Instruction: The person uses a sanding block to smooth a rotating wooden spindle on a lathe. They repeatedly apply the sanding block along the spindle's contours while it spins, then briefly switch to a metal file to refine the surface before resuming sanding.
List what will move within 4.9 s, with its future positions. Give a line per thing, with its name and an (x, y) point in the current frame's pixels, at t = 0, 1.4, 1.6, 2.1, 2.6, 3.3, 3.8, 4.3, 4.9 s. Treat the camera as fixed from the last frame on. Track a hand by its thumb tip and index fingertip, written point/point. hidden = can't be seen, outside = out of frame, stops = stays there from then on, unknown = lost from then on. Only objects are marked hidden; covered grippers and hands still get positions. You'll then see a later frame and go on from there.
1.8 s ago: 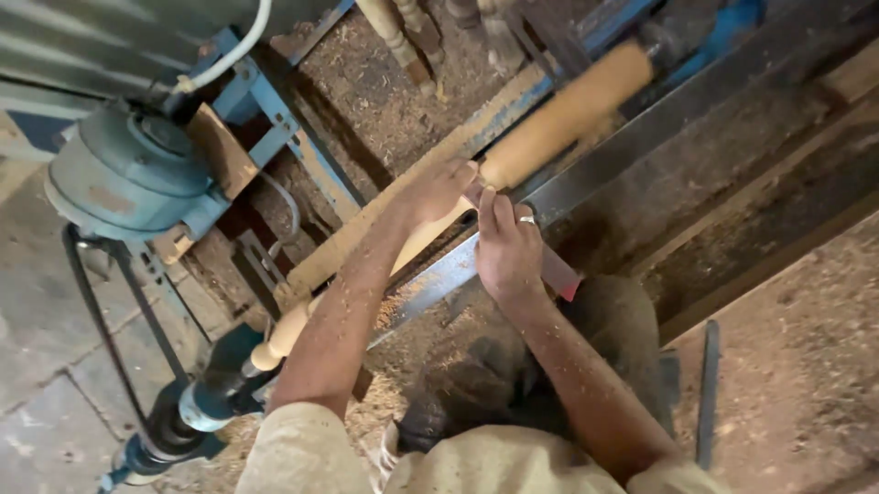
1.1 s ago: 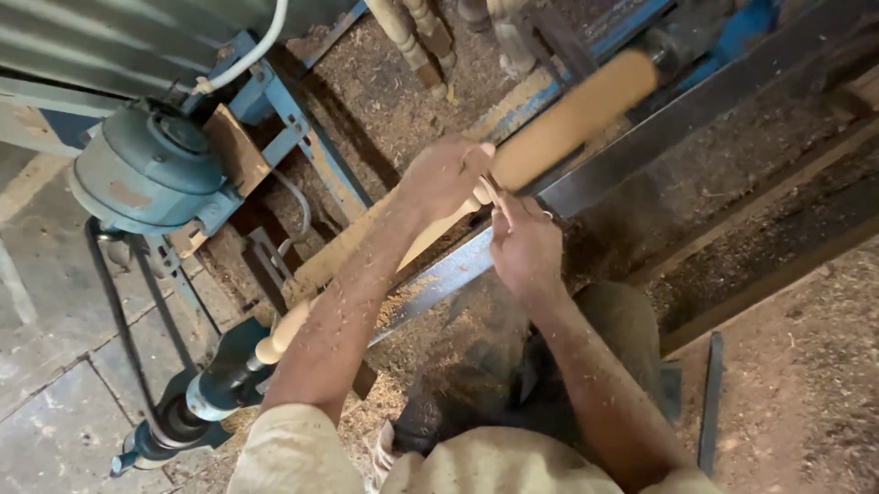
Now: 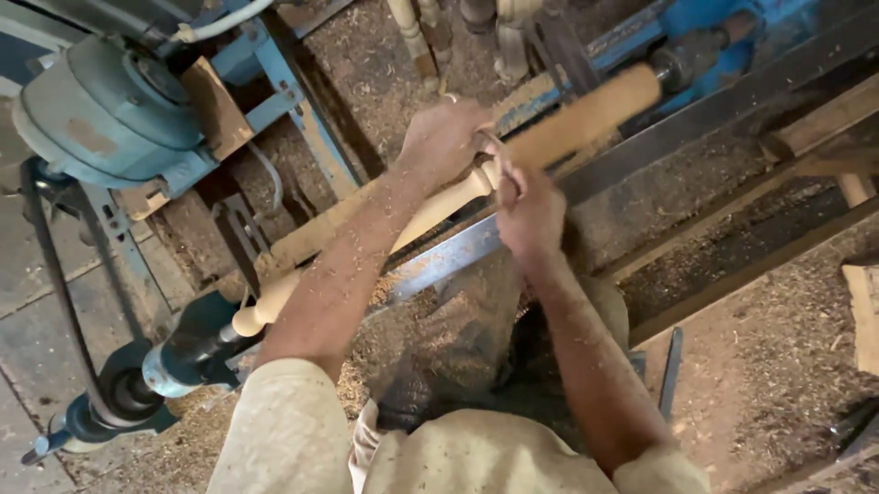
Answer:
red sandpaper strip: (505, 170) (477, 190) (481, 185) (505, 191) (520, 181) (543, 255) (542, 251) (547, 241) (509, 187)
left hand: (493, 145)/(489, 132) (467, 154)/(465, 156) (480, 142)/(474, 152) (488, 161)/(491, 152) (503, 147)/(502, 129) (483, 167)/(479, 170) (494, 148)/(499, 98) (480, 155)/(476, 114) (487, 166)/(493, 149)
right hand: (506, 179)/(508, 173) (478, 226)/(487, 186) (488, 199)/(484, 178) (503, 193)/(511, 191) (515, 177)/(519, 170) (494, 211)/(495, 176) (493, 212)/(506, 171) (495, 210)/(496, 175) (502, 186)/(508, 190)

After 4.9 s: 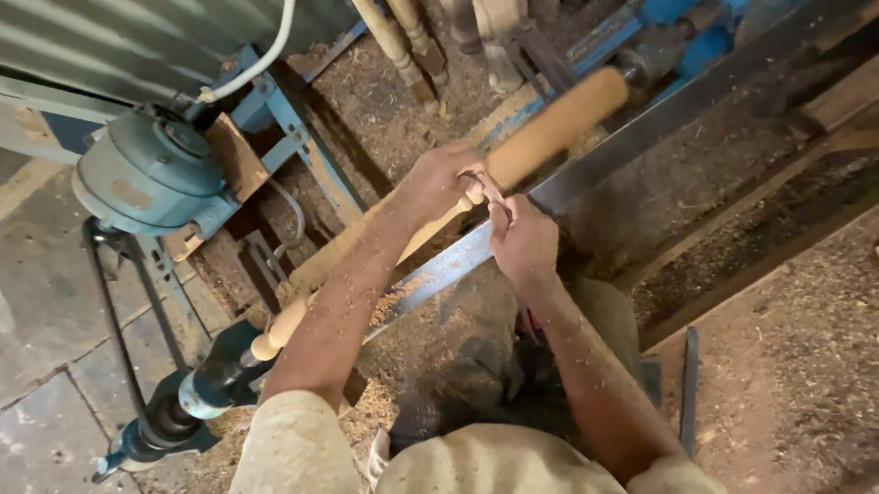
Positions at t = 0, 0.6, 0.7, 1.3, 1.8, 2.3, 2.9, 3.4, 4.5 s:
red sandpaper strip: (500, 203) (510, 255) (509, 255) (530, 237) (511, 194) (548, 276) (506, 200) (509, 188) (495, 204)
left hand: (476, 185)/(480, 168) (482, 172)/(487, 153) (484, 171)/(489, 150) (486, 158)/(485, 144) (499, 169)/(488, 170) (485, 166)/(483, 166) (484, 176)/(482, 162) (491, 162)/(486, 153) (490, 190)/(484, 154)
right hand: (493, 203)/(501, 206) (498, 193)/(508, 200) (499, 193)/(508, 197) (528, 200)/(513, 188) (517, 207)/(519, 193) (497, 223)/(500, 192) (500, 197)/(507, 202) (503, 184)/(515, 198) (509, 216)/(504, 197)

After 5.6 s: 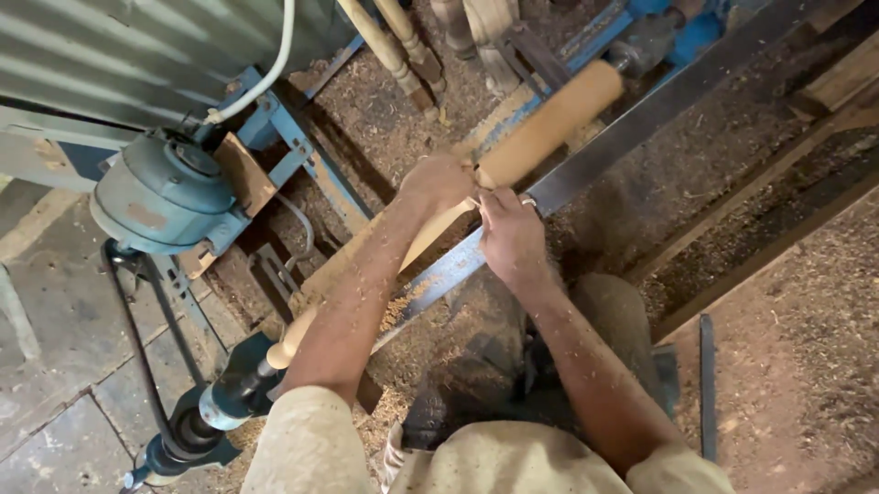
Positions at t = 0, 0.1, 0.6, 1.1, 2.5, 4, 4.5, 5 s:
red sandpaper strip: (475, 196) (474, 195) (473, 194) (480, 197) (504, 245) (478, 197) (474, 208) (479, 191)
left hand: (469, 175)/(471, 157) (465, 184)/(464, 177) (467, 179)/(470, 183) (473, 175)/(475, 177) (482, 163)/(481, 156) (468, 189)/(463, 192) (455, 172)/(452, 174) (482, 175)/(486, 173)
right hand: (485, 212)/(479, 190) (483, 208)/(478, 190) (485, 214)/(481, 185) (485, 221)/(478, 192) (491, 195)/(503, 198) (487, 220)/(486, 191) (494, 248)/(491, 213) (488, 227)/(487, 186)

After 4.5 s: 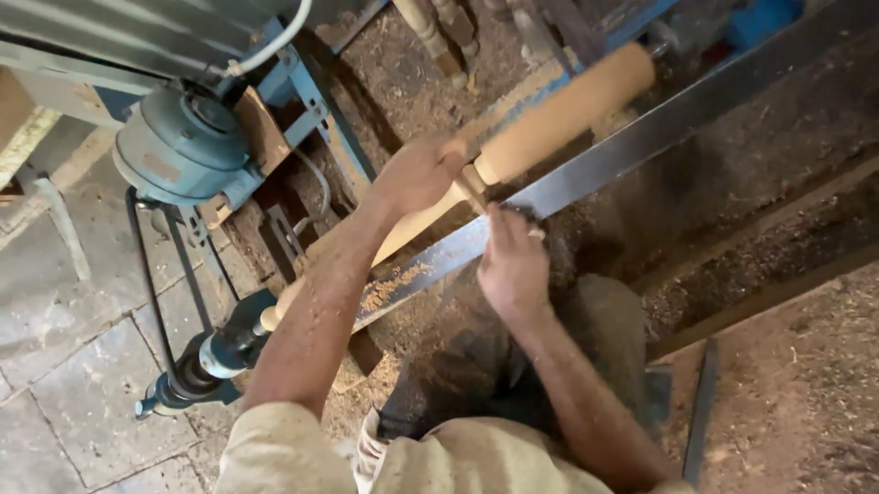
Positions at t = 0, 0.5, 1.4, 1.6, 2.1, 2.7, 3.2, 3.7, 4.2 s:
red sandpaper strip: (475, 196) (485, 178) (487, 214) (493, 189) (507, 221) (551, 271) (545, 262) (523, 190) (538, 273)
left hand: (459, 157)/(458, 158) (491, 162)/(497, 160) (474, 191)/(478, 170) (483, 165)/(485, 146) (497, 157)/(489, 139) (499, 166)/(498, 169) (483, 167)/(483, 174) (498, 155)/(492, 154) (478, 175)/(489, 160)
right hand: (490, 240)/(491, 204) (488, 218)/(490, 175) (480, 225)/(495, 215) (490, 192)/(505, 207) (505, 185)/(517, 203) (495, 217)/(497, 177) (487, 218)/(488, 179) (505, 191)/(501, 174) (489, 225)/(483, 194)

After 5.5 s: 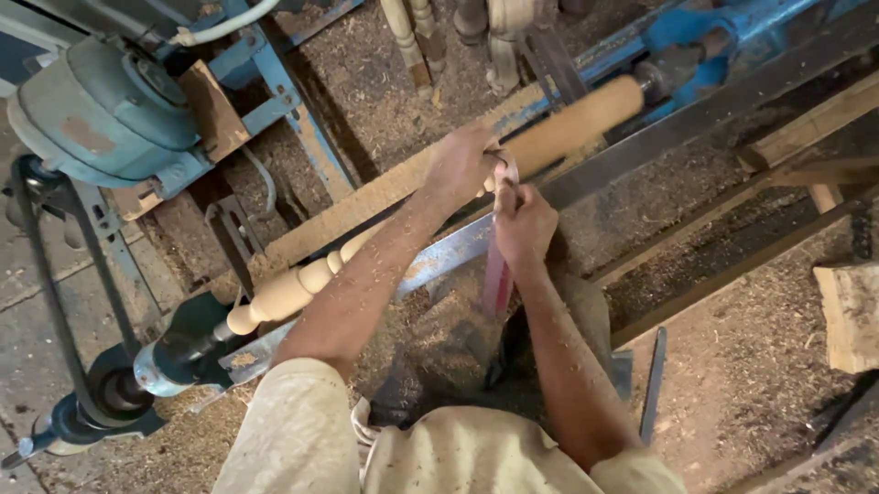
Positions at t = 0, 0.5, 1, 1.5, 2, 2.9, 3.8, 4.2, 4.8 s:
red sandpaper strip: (499, 247) (527, 268) (528, 264) (466, 182) (483, 193) (501, 197) (496, 257) (483, 252) (480, 256)
left hand: (495, 160)/(493, 152) (477, 184)/(473, 185) (476, 164)/(476, 169) (466, 153)/(459, 155) (476, 163)/(474, 156) (485, 163)/(484, 155) (466, 184)/(461, 159) (470, 172)/(466, 156) (472, 172)/(471, 156)
right hand: (502, 189)/(510, 197) (481, 222)/(487, 187) (489, 221)/(496, 186) (484, 210)/(480, 178) (490, 208)/(489, 186) (498, 191)/(509, 201) (477, 202)/(478, 203) (472, 194)/(481, 209) (475, 193)/(483, 209)

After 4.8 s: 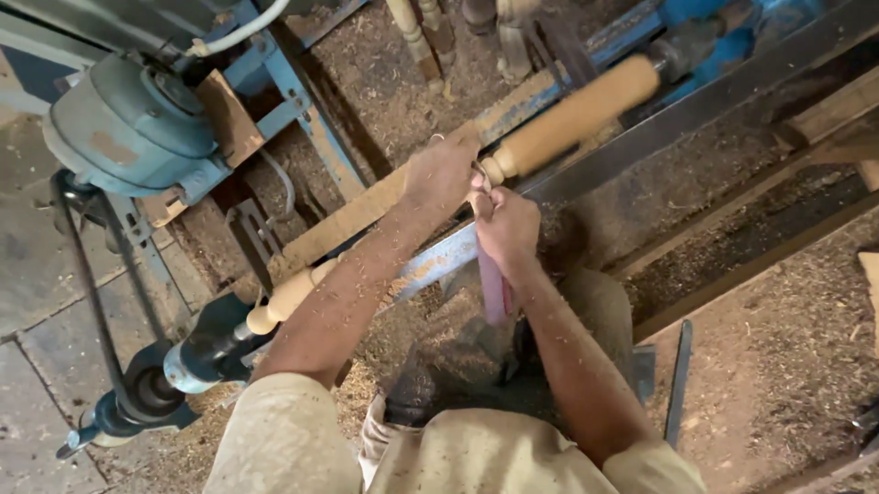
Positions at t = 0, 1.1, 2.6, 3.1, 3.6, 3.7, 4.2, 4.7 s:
red sandpaper strip: (488, 254) (537, 264) (681, 472) (645, 435) stops
flat dark metal file: hidden hidden (750, 424) (750, 424) (677, 417) (676, 429) outside (650, 414)
left hand: (472, 169)/(471, 153) (473, 163)/(472, 161) (384, 175)/(362, 184) (347, 213)/(342, 209) (552, 367)/(555, 350) (583, 390)/(590, 373) (607, 428)/(621, 408) (645, 376)/(653, 350)
right hand: (477, 190)/(487, 206) (484, 220)/(485, 188) (627, 424)/(640, 406) (715, 400)/(722, 385) (665, 411)/(682, 403) (662, 416)/(674, 419) (698, 451)/(717, 441) (652, 383)/(681, 361)

